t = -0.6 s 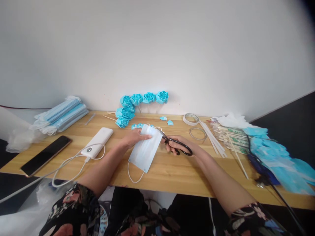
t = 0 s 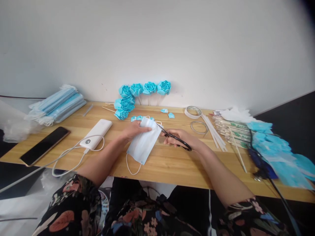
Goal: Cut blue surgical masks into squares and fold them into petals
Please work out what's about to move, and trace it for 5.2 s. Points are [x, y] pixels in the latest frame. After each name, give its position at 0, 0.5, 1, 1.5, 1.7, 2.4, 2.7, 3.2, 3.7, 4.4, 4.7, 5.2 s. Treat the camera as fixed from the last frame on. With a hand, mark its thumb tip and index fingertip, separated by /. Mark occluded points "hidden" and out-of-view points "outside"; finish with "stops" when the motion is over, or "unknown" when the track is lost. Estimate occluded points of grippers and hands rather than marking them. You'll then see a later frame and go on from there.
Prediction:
light blue surgical mask: [144, 142] [143, 141] [144, 144] [144, 143] [144, 144] [144, 144] [144, 144] [144, 144] [144, 144] [145, 143] [143, 146] [139, 151]
black-handled scissors: [174, 137] [175, 137] [175, 137] [175, 137] [174, 138] [174, 139] [174, 139] [174, 138] [174, 138] [174, 138] [173, 140] [168, 143]
left hand: [154, 130]/[149, 129] [153, 129]/[149, 128] [154, 132]/[151, 130] [152, 129]/[149, 130] [153, 132]/[150, 132] [153, 132]/[151, 131] [154, 131]/[151, 132] [153, 130]/[150, 132] [152, 130]/[151, 131] [153, 130]/[152, 131] [151, 126]/[156, 122] [150, 121]/[151, 118]
right hand: [164, 139]/[161, 136] [165, 137]/[161, 136] [165, 138]/[161, 136] [166, 138]/[160, 135] [165, 140]/[160, 136] [164, 142]/[160, 138] [164, 142]/[160, 139] [163, 141]/[159, 138] [163, 141]/[160, 140] [164, 140]/[161, 139] [163, 143]/[159, 138] [159, 148]/[160, 143]

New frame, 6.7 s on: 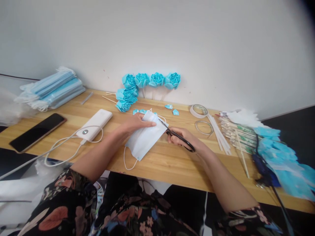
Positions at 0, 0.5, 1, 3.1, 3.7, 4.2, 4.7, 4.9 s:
black-handled scissors: [177, 136] [176, 137] [177, 137] [174, 135] [169, 132] [171, 134] stops
right hand: [168, 137]/[162, 135] [168, 139]/[161, 136] [166, 139]/[161, 137] [164, 139]/[164, 138] [158, 134]/[163, 137] [158, 136]/[162, 137] [160, 136]/[161, 137] [161, 137]/[163, 138]

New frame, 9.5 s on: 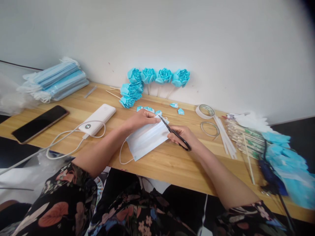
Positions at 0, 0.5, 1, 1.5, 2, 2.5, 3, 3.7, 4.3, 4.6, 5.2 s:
light blue surgical mask: [148, 138] [165, 114] [157, 106] [151, 109] [145, 105] [139, 100] [134, 97] [144, 102] [151, 107] [150, 105] [149, 104]
black-handled scissors: [176, 134] [192, 123] [186, 124] [180, 129] [178, 131] [185, 127] [187, 127] [183, 131] [182, 131] stops
left hand: [161, 121]/[156, 126] [158, 116]/[158, 111] [144, 98]/[143, 92] [161, 111]/[166, 105] [157, 108]/[155, 102] [150, 103]/[147, 96] [143, 97]/[140, 91] [154, 105]/[152, 101] [161, 113]/[159, 108] [159, 111]/[156, 106] [159, 111]/[156, 106]
right hand: [164, 136]/[164, 136] [188, 113]/[184, 124] [185, 114]/[175, 119] [177, 122]/[170, 126] [178, 124]/[164, 127] [183, 122]/[169, 125] [185, 125]/[171, 126] [179, 129]/[167, 129] [177, 128]/[165, 128] [175, 128]/[165, 127] [172, 129]/[164, 128]

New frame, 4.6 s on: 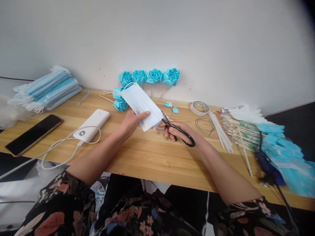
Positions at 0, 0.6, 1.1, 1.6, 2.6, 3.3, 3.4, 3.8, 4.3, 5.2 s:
light blue surgical mask: [142, 107] [141, 106] [141, 106] [141, 105] [141, 108] [140, 98] [145, 92] [145, 104] [144, 102] [147, 104]
left hand: [151, 112]/[149, 107] [151, 112]/[149, 107] [151, 112]/[149, 107] [150, 111]/[149, 107] [153, 112]/[150, 108] [150, 111]/[146, 115] [151, 109]/[145, 116] [155, 114]/[152, 114] [156, 116]/[153, 116] [159, 120]/[156, 121]
right hand: [168, 128]/[159, 127] [165, 128]/[159, 128] [165, 128]/[159, 128] [165, 128]/[160, 128] [163, 130]/[159, 128] [161, 131]/[158, 128] [161, 131]/[158, 128] [161, 131]/[157, 128] [161, 132]/[157, 128] [162, 127]/[162, 134]

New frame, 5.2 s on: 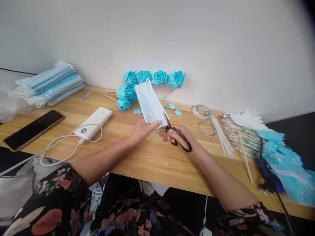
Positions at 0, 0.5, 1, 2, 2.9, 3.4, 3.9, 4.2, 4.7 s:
light blue surgical mask: [151, 105] [151, 106] [150, 106] [147, 110] [153, 114] stops
left hand: [163, 121]/[159, 122] [163, 121]/[160, 123] [163, 122]/[159, 124] [159, 116]/[156, 110] [162, 121]/[158, 115] stops
right hand: [166, 129]/[165, 135] [166, 129]/[169, 138] [166, 130]/[165, 134] [164, 133]/[162, 132] [165, 131]/[168, 138] [166, 130]/[171, 139] stops

